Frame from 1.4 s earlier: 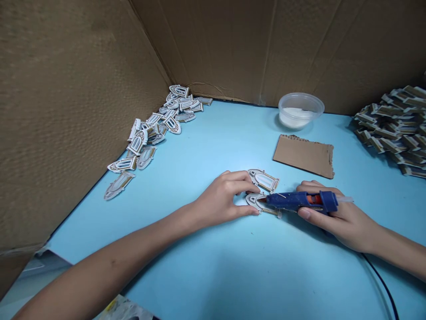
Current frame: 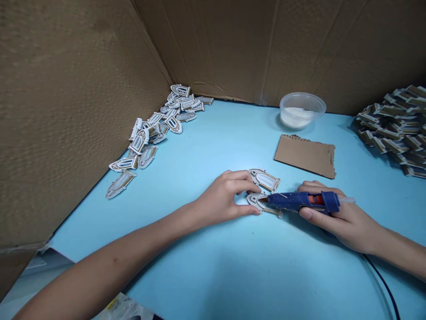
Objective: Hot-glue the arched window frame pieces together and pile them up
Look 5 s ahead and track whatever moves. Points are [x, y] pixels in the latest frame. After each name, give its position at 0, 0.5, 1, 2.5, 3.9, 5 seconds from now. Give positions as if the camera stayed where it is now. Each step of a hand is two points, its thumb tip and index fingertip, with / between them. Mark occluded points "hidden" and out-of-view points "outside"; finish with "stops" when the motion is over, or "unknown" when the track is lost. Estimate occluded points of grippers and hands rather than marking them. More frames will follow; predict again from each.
blue hot glue gun: [302, 202] [330, 195] [330, 182] [302, 205] stops
left hand: [261, 216]/[262, 195] [262, 218]/[262, 197] [256, 212]/[274, 207] [260, 224]/[259, 200] [263, 226]/[261, 202] [263, 226]/[260, 202]
right hand: [297, 207]/[301, 212] [330, 203]/[303, 205] [330, 184]/[310, 196] [299, 213]/[299, 213] [296, 213]/[298, 217] [296, 213]/[298, 218]

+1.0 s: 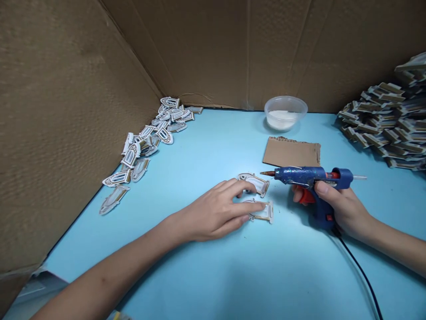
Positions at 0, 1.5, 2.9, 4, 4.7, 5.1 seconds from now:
blue hot glue gun: [313, 180] [291, 205] [289, 207] [289, 207] [314, 188] [309, 188]
white arched window frame: [260, 211] [257, 212] [257, 213] [257, 213] [260, 218] [228, 211]
white arched window frame: [255, 184] [255, 184] [255, 184] [255, 184] [255, 184] [244, 178]
left hand: [246, 216]/[264, 209] [251, 228]/[250, 204] [254, 230]/[252, 205] [254, 229]/[251, 205] [248, 226]/[253, 211] [231, 194]/[242, 179]
right hand: [311, 183]/[297, 196] [286, 213]/[289, 213] [283, 214]/[288, 217] [284, 214]/[288, 218] [315, 195]/[296, 204] [305, 196]/[291, 204]

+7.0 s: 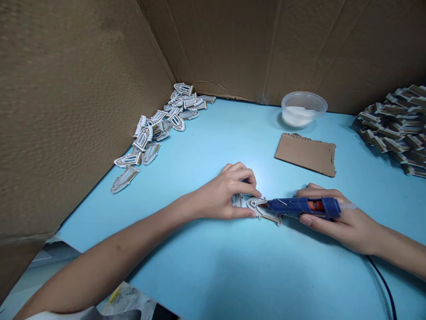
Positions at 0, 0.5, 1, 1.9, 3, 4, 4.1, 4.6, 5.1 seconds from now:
blue hot glue gun: [303, 207] [302, 208] [302, 208] [324, 196] [334, 180] [305, 203] stops
left hand: [259, 219]/[262, 201] [259, 219]/[262, 201] [259, 219]/[262, 201] [261, 221]/[263, 203] [247, 199]/[269, 195] [258, 204]/[260, 192] stops
right hand: [296, 215]/[299, 217] [297, 215]/[303, 219] [297, 217]/[299, 219] [324, 206]/[301, 201] [334, 182]/[314, 196] [297, 209]/[303, 212] [296, 210]/[302, 213] [295, 208]/[301, 212] [296, 210]/[296, 209]

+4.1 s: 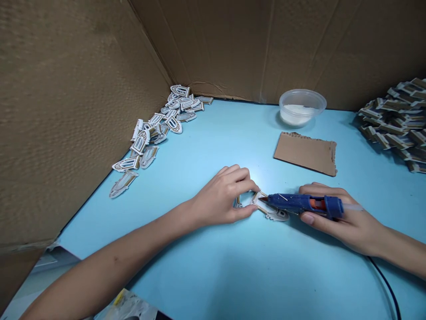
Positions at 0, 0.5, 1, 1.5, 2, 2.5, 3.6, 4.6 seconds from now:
blue hot glue gun: [305, 204] [303, 203] [303, 203] [303, 203] [303, 204] [332, 201] [309, 174] [309, 174]
left hand: [257, 206]/[258, 194] [258, 206]/[260, 195] [259, 206]/[260, 195] [260, 206]/[260, 196] [260, 205]/[259, 196] [261, 210]/[261, 195] [256, 197]/[261, 192] [244, 176]/[244, 182]
right hand: [296, 211]/[302, 215] [296, 210]/[302, 213] [296, 211]/[297, 211] [297, 212]/[298, 212] [297, 212]/[298, 213] [319, 220]/[311, 209] [299, 218]/[286, 205] [294, 227]/[276, 220]

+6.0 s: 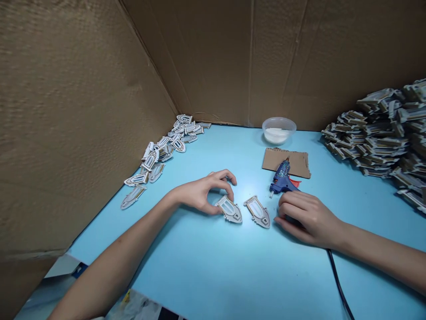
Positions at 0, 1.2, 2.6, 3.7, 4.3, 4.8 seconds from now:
white arched window frame: [230, 211] [261, 207] hidden hidden hidden hidden
left hand: [221, 213]/[231, 204] [255, 210]/[250, 202] [390, 188]/[378, 189] [189, 159]/[191, 153] [163, 155]/[158, 153] [185, 173]/[191, 165]
right hand: [279, 218]/[282, 221] [276, 209]/[279, 202] [263, 230]/[258, 223] [264, 207]/[257, 204] [207, 166]/[204, 163] [178, 150]/[180, 142]

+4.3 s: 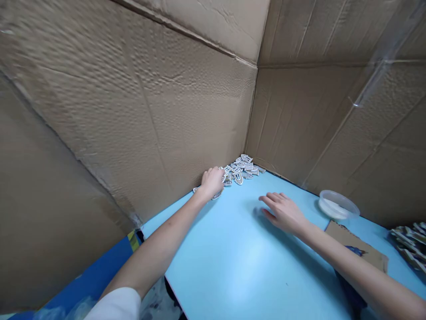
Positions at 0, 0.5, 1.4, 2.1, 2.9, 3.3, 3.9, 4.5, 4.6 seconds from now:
white arched window frame: hidden [243, 207] [274, 254] [282, 260] stops
translucent plastic window pane: hidden hidden hidden hidden [345, 197] [347, 253] [302, 265] [290, 235] [290, 238]
translucent plastic window pane: hidden hidden hidden hidden hidden hidden [309, 276] [297, 289] [296, 289]
left hand: [228, 181]/[223, 177] [248, 207]/[251, 202] [274, 242]/[276, 234] [347, 209]/[341, 202] [351, 189]/[344, 191] [354, 242]/[331, 243] [304, 256]/[297, 251] [292, 237]/[285, 232] [292, 238]/[291, 230]
right hand: [264, 209]/[260, 204] [236, 181]/[239, 175] [306, 258]/[287, 249] [291, 319]/[289, 299] outside/[291, 301] [318, 277]/[307, 273] [316, 279]/[315, 306] [308, 299]/[303, 310] [306, 297]/[301, 308]

